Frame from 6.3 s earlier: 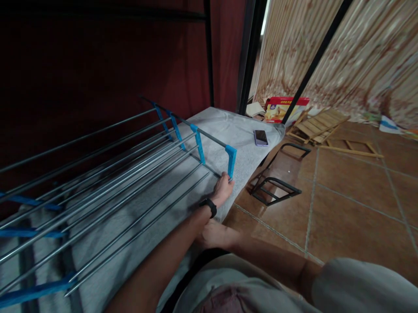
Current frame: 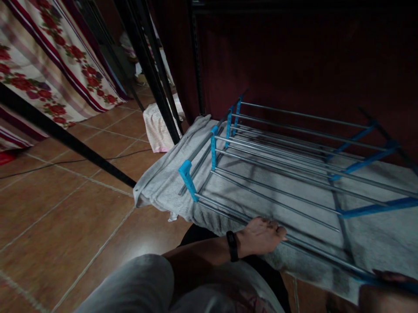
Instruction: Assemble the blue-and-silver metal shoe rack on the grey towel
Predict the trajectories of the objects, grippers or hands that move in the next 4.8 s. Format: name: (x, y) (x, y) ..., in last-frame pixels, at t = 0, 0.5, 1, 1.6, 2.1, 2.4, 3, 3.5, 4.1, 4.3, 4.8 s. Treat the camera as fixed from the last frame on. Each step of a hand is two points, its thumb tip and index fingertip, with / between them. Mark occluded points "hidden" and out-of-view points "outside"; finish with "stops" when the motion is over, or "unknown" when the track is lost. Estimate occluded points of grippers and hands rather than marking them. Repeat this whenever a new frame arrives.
blue-and-silver metal shoe rack: (287, 174) (292, 171) (291, 165) (293, 167) (288, 164) (287, 163) (294, 158) stops
silver metal rod: (271, 199) (271, 199) (271, 199) (271, 199) (271, 199) (265, 191) (265, 191) (263, 182) stops
silver metal rod: (278, 239) (265, 229) (255, 221) (253, 221) (254, 220) (269, 226) stops
left hand: (286, 242)/(279, 235) (283, 237)/(278, 234) (280, 229)/(276, 230) (283, 230)/(276, 229) (289, 226)/(280, 226) (288, 207)/(286, 206) (289, 197)/(291, 198) (287, 190)/(296, 190) stops

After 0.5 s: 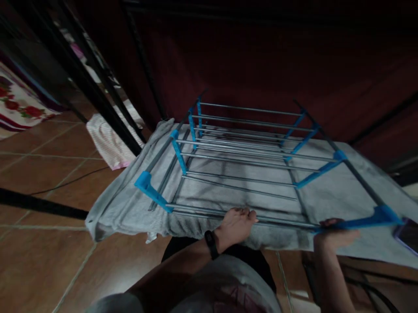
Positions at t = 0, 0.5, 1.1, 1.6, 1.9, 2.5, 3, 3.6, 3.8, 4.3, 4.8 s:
blue-and-silver metal shoe rack: (251, 161) (250, 156) (251, 158) (248, 156) (247, 155) (251, 149) stops
silver metal rod: (240, 188) (240, 188) (240, 188) (240, 188) (236, 184) (236, 184) (233, 176) (236, 173) stops
silver metal rod: (242, 219) (231, 214) (229, 215) (230, 214) (243, 216) stops
left hand: (256, 221)/(252, 219) (253, 215)/(251, 216) (255, 215)/(250, 216) (259, 210)/(253, 212) (257, 193)/(256, 193) (257, 184)/(259, 185) (254, 178)/(262, 176) (256, 175)/(262, 173) (255, 174)/(262, 172) (256, 176)/(262, 174) (257, 177)/(263, 175)
right hand: (359, 228)/(338, 226) (355, 220)/(332, 221) (353, 222)/(331, 221) (354, 223)/(330, 217) (349, 223)/(326, 219) stops

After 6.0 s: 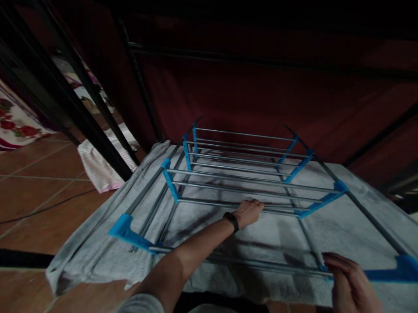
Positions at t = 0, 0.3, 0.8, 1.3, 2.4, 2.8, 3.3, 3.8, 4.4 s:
blue-and-silver metal shoe rack: (248, 191) (244, 189) (244, 189) (244, 189) (242, 188) (243, 189) (235, 186) stops
silver metal rod: (238, 207) (238, 208) (237, 213) (234, 216) (241, 215) (244, 211) (231, 204) stops
left hand: (256, 211)/(262, 210) (262, 212)/(262, 210) (241, 258)/(255, 241) (76, 230)/(83, 222) (171, 196)/(173, 192) (176, 196)/(178, 192) (176, 196)/(176, 196) (179, 193)/(177, 193) (180, 193)/(178, 191)
right hand: (335, 273)/(326, 264) (296, 248)/(287, 238) (270, 224)/(262, 222) (209, 217)/(202, 214) (200, 201)/(198, 199) (198, 201)/(198, 199) stops

